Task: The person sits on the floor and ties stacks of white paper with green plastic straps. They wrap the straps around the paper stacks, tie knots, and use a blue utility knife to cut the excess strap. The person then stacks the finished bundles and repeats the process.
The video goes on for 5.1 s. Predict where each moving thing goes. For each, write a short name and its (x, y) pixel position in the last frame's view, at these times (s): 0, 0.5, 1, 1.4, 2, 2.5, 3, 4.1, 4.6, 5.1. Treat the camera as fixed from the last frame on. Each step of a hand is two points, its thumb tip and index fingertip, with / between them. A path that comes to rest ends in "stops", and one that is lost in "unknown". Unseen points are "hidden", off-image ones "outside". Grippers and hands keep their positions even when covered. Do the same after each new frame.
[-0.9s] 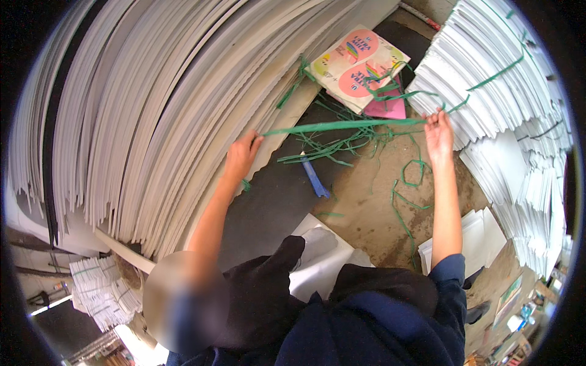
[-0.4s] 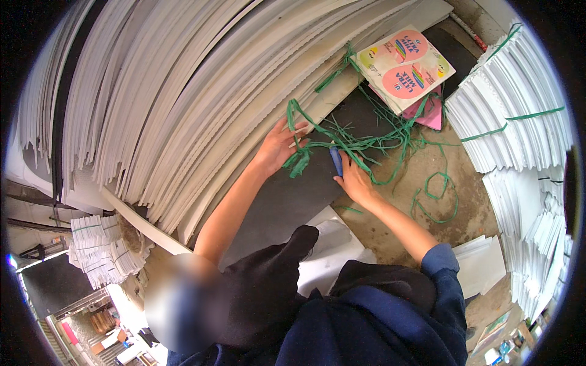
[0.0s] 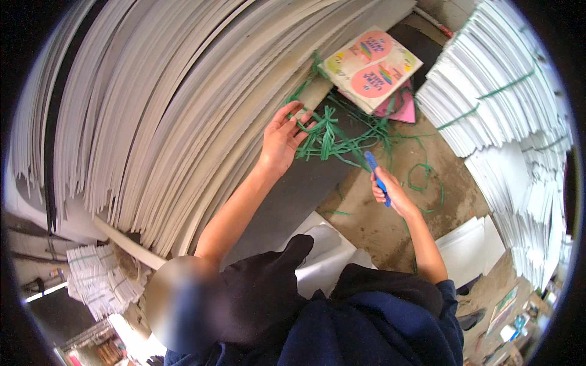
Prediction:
blue utility knife: (377, 178) (419, 200) (410, 199) (411, 186) (411, 185) (422, 185) (409, 187) (392, 189) (408, 190) (358, 149)
green plastic strap: (320, 130) (407, 145) (395, 160) (393, 168) (387, 171) (383, 159) (386, 164) (378, 178) (355, 175) (323, 173)
left hand: (297, 118)/(297, 103) (402, 148)/(395, 126) (397, 169)/(395, 147) (392, 154)/(391, 150) (391, 171)/(384, 173) (383, 152)/(378, 169) (385, 161)/(375, 161) (376, 171)/(368, 170) (355, 138)/(355, 154) (298, 142)/(306, 143)
right hand: (378, 172)/(370, 179) (422, 196)/(407, 177) (413, 189)/(405, 167) (404, 191)/(410, 174) (404, 194)/(415, 186) (412, 200)/(413, 191) (408, 198)/(417, 202) (394, 201)/(401, 209) (407, 196)/(406, 207) (357, 156)/(362, 158)

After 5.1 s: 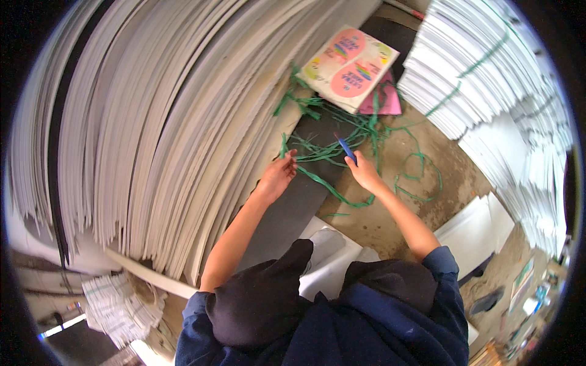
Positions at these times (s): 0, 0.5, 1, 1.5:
blue utility knife: (347, 150) (309, 141) (336, 151) (336, 151)
green plastic strap: (316, 179) (316, 186) (419, 160) (407, 169)
left hand: (288, 153)/(296, 152) (312, 165)/(319, 177) (413, 173)/(420, 150) (408, 173)/(408, 177)
right hand: (348, 157)/(353, 158) (314, 155)/(309, 154) (457, 151)/(442, 150) (434, 167)/(421, 163)

